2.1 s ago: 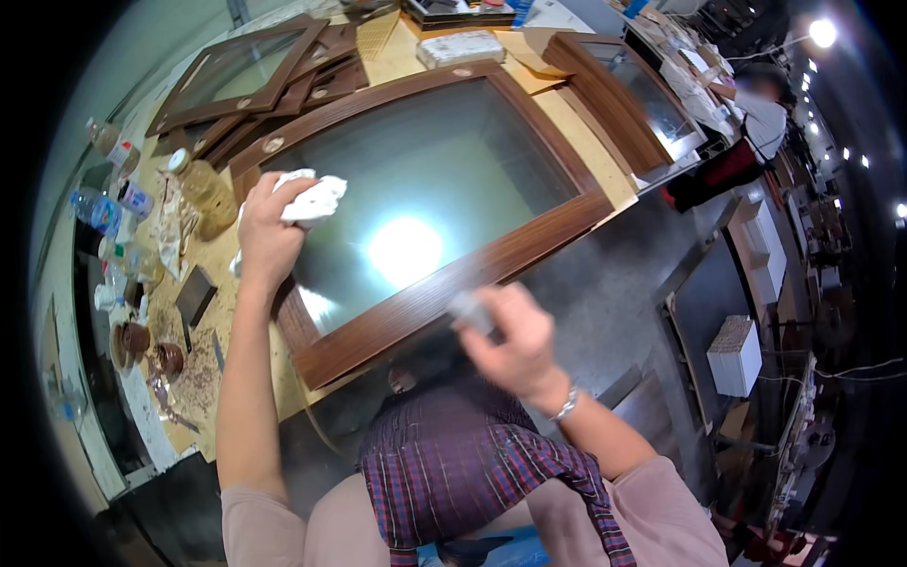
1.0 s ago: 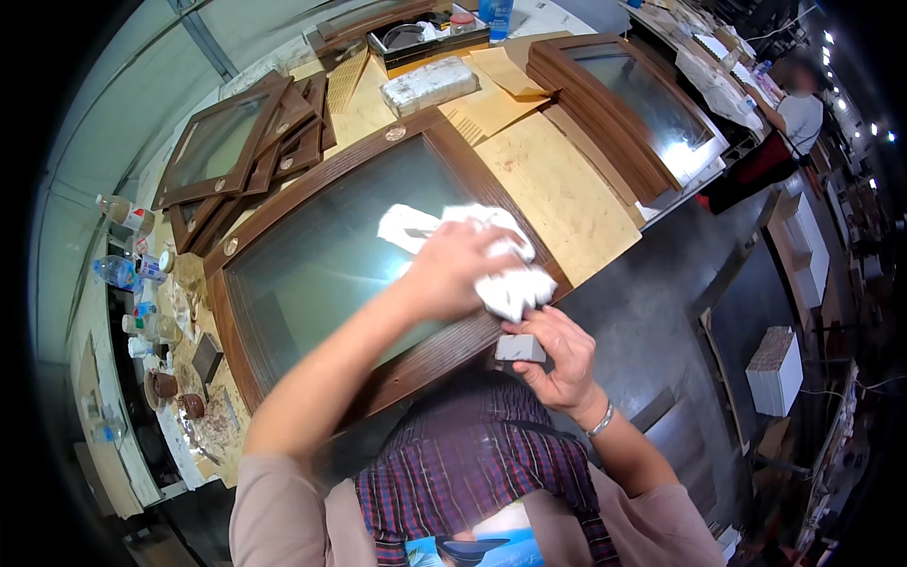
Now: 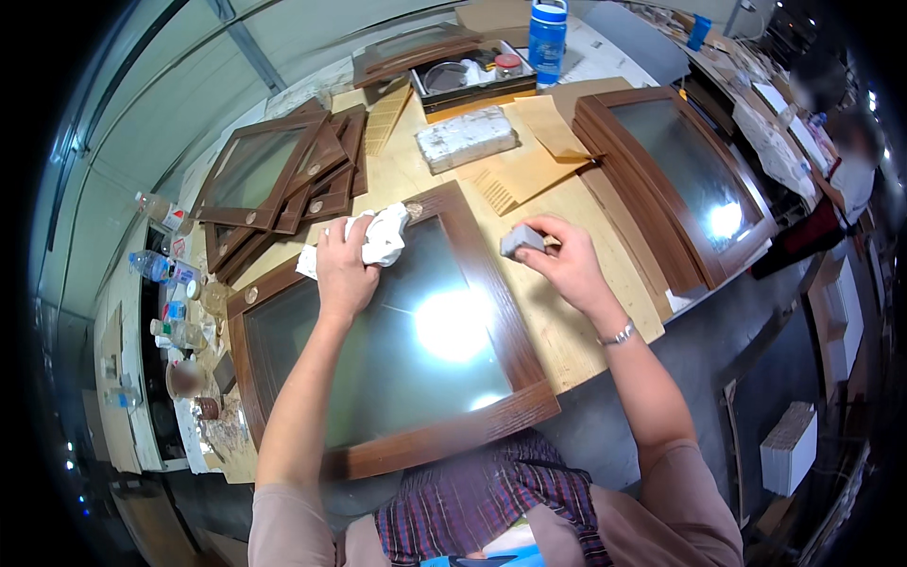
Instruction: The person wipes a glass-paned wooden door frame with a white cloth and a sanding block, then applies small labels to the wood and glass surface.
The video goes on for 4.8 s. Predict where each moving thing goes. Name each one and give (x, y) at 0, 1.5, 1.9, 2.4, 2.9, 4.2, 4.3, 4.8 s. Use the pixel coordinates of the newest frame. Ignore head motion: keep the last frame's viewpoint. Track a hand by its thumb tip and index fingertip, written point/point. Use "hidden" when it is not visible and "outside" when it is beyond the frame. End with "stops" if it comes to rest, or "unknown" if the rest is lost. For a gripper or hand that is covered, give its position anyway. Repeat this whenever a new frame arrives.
white cloth: (368, 238) (409, 246) (269, 286) (298, 289) (363, 330) (246, 375) (246, 375) (267, 341)
small grey sanding pad: (520, 242) (492, 381) (485, 380) (497, 383) (505, 376) hidden hidden hidden
left hand: (369, 255)/(369, 218) (450, 268)/(473, 233) (273, 290)/(276, 277) (325, 314)/(317, 284) (367, 325)/(367, 294) (330, 415)/(302, 391) (282, 411)/(256, 391) (253, 408)/(236, 395)
right hand: (519, 256)/(517, 232) (479, 407)/(482, 378) (461, 405)/(465, 378) (471, 403)/(472, 378) (483, 397)/(482, 373) (366, 389)/(368, 378) (355, 386)/(352, 374) (338, 353)/(318, 322)

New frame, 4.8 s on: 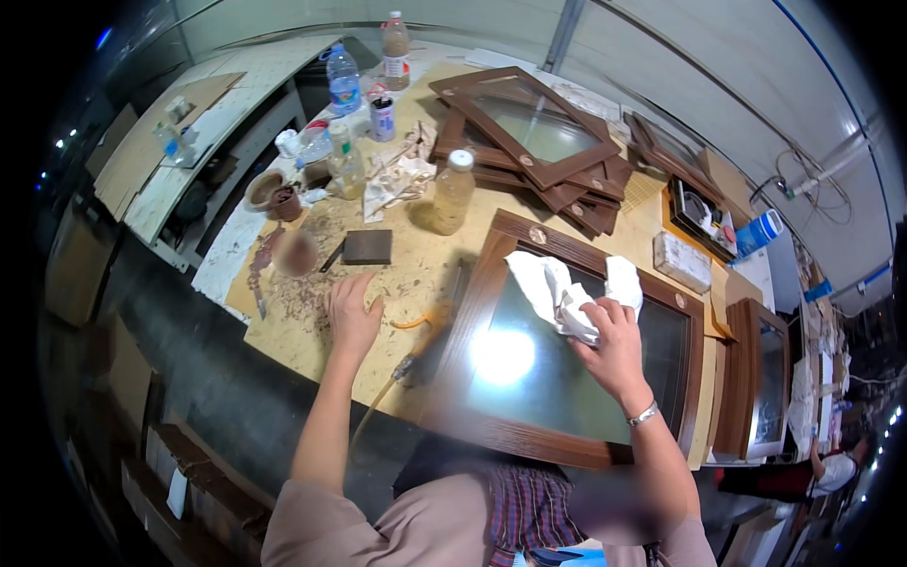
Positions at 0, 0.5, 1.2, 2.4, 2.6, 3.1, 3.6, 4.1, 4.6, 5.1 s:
white cloth: (572, 298) (562, 353) (524, 353) (678, 423) (649, 412) (641, 433) (644, 444) (686, 436) (697, 429) (676, 435)
glass-paned wooden cabinet door: (570, 350) (570, 350) (570, 350) (577, 348) (582, 357) (582, 356) (588, 362) (612, 363) (623, 360) (612, 360)
orange air blow gun: (428, 326) (428, 326) hidden hidden hidden (408, 313) (475, 424) (318, 366) (438, 466) (333, 394)
left hand: (377, 304)/(371, 277) (520, 354)/(537, 305) (515, 329)/(532, 288) (632, 423)/(646, 388) (491, 288)/(487, 266) (407, 338)/(404, 317) (474, 458)/(493, 416) (338, 407)/(325, 375) (448, 490)/(447, 469) (367, 425)/(354, 401)
right hand: (574, 346)/(583, 312) (563, 415)/(587, 349) outside (684, 390)/(690, 373) (594, 454)/(623, 402) (603, 466)/(606, 435) (597, 460)/(599, 442) (635, 457)/(637, 436) (646, 459)/(648, 429) (627, 465)/(632, 437)

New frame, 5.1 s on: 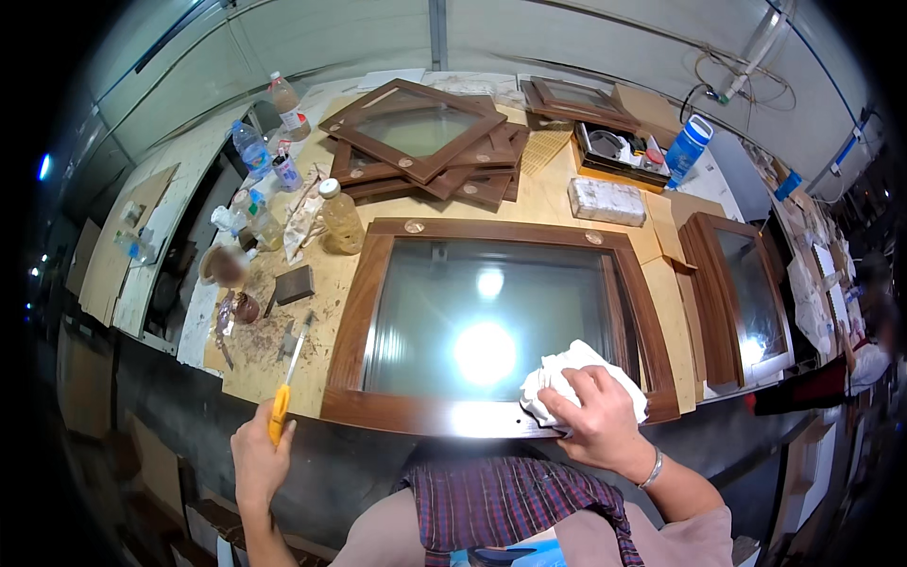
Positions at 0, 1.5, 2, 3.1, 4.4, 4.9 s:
white cloth: (578, 383) (568, 390) (603, 374) (588, 341) (558, 348) (545, 367)
orange air blow gun: (279, 410) (409, 412) (448, 402) hidden hidden hidden
tan label backing sheet: (669, 234) (669, 234) (669, 234) (669, 234) (706, 201) (714, 222)
left hand: (295, 426)/(281, 408) (398, 433)/(392, 410) (430, 416)/(421, 395) (408, 310)/(400, 254) (554, 354)/(561, 324) (545, 376)/(544, 346)
right hand: (563, 427)/(545, 395) (544, 431)/(529, 402) (603, 375)/(606, 356) (585, 335)/(593, 307) (705, 205)/(709, 205) (682, 223)/(684, 221)

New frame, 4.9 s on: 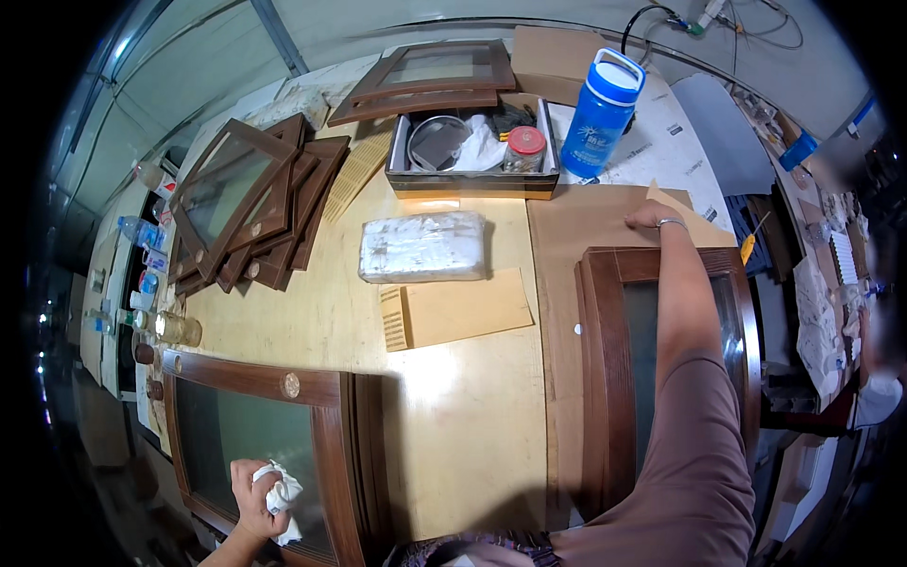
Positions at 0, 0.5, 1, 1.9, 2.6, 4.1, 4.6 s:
white cloth: (279, 496) (280, 484) (286, 472) (289, 472) (292, 467) (273, 387) (377, 488)
tan label backing sheet: (683, 217) (641, 162) (566, 265) (521, 248) (524, 250) (448, 308) (448, 308)
left hand: (285, 501)/(277, 477) (286, 491)/(276, 467) (285, 485)/(277, 461) (284, 484)/(275, 460) (283, 483)/(276, 459) (239, 442)/(237, 422) (337, 556)/(353, 562)
right hand: (627, 224)/(634, 217) (659, 163)/(654, 148) (513, 311)/(503, 306) (494, 291)/(499, 267) (505, 282)/(518, 268) (352, 432)/(383, 420) (336, 433)/(373, 417)

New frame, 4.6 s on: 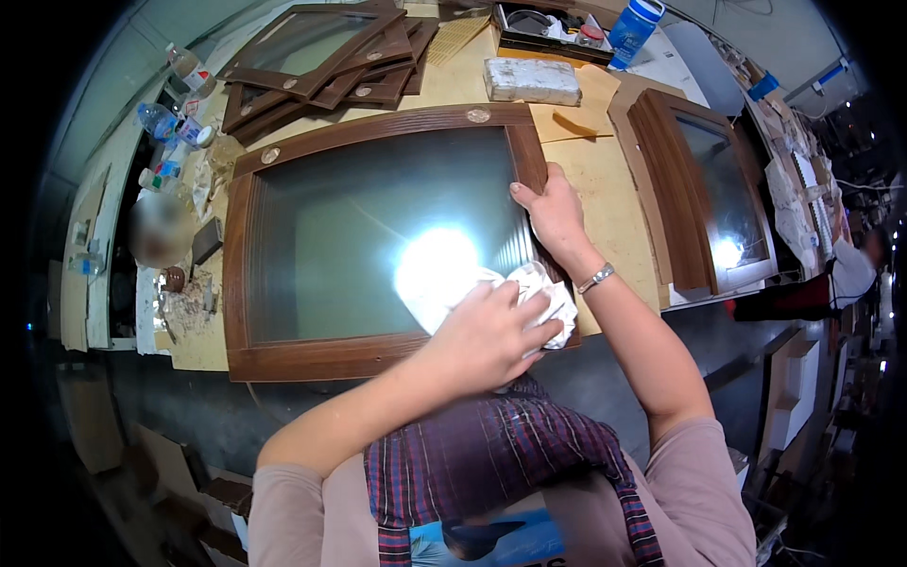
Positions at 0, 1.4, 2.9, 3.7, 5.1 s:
white cloth: (503, 301) (200, 370) (225, 249) (367, 267) (367, 267)
glass-paned wooden cabinet door: (390, 237) (366, 241) (368, 240) (356, 229) (369, 224)
thin brown-stained putty blade: (167, 320) (167, 320) (167, 320) (167, 320) (205, 207)
left hand: (522, 346)/(558, 329) (192, 346)/(185, 337) (215, 238)/(200, 215) (210, 300)/(208, 295) (220, 224)/(217, 209)
right hand: (513, 187)/(539, 179) (547, 189)/(564, 156) (492, 377)/(480, 341) (485, 364)/(479, 326) (463, 376)/(485, 333)

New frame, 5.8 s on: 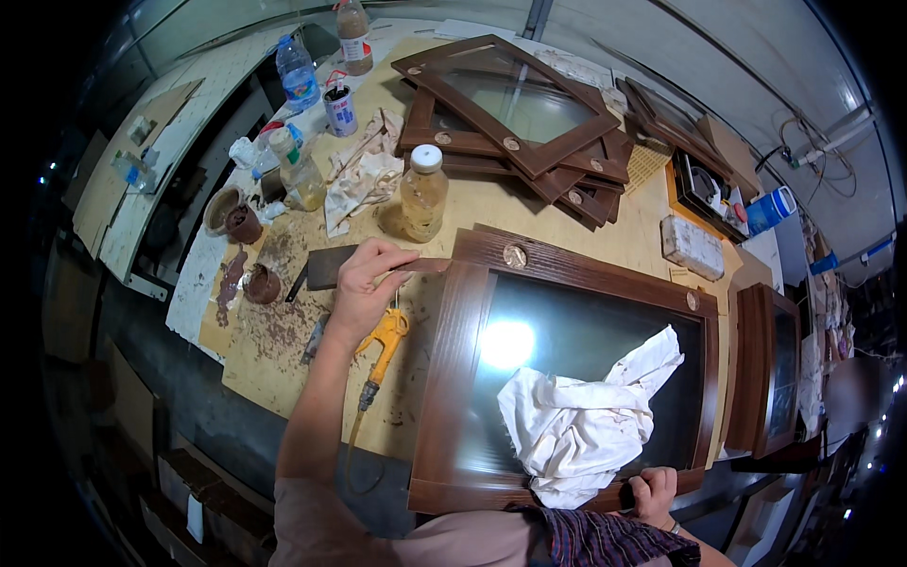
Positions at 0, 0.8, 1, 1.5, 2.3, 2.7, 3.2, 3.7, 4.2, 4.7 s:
white cloth: (584, 421) (584, 421) (584, 421) (584, 421) (584, 421) (584, 421) (597, 399) (589, 407) (589, 407) (620, 239)
glass-paned wooden cabinet door: (581, 371) (578, 371) (578, 371) (578, 371) (573, 374) (576, 375) (589, 387) (594, 385) (594, 385) (542, 318)
thin brown-stained putty blade: (422, 265) (423, 261) (421, 264) (429, 267) (239, 320) (251, 335) (251, 335) (251, 335) (251, 335) hidden
dark sanding block: (330, 266) (330, 266) (330, 266) (330, 266) (330, 266) (330, 266) (330, 266) (341, 257) (386, 377) (669, 488)
left hand: (403, 275)/(414, 254) (401, 271)/(409, 257) (406, 272)/(412, 277) (416, 272)/(422, 283) (240, 336)/(232, 331) (526, 399)/(542, 335) (576, 403)/(609, 360) (314, 279)/(315, 252) (392, 410)/(355, 346) (654, 495)/(655, 476)
right hand: (603, 506)/(630, 479) (608, 502)/(632, 478) (608, 503)/(632, 478) (604, 506)/(633, 478) (629, 485)/(637, 473) (604, 497)/(629, 472) (608, 500)/(619, 477) (609, 522)/(617, 503) (600, 431)/(602, 384) (637, 248)/(635, 224)

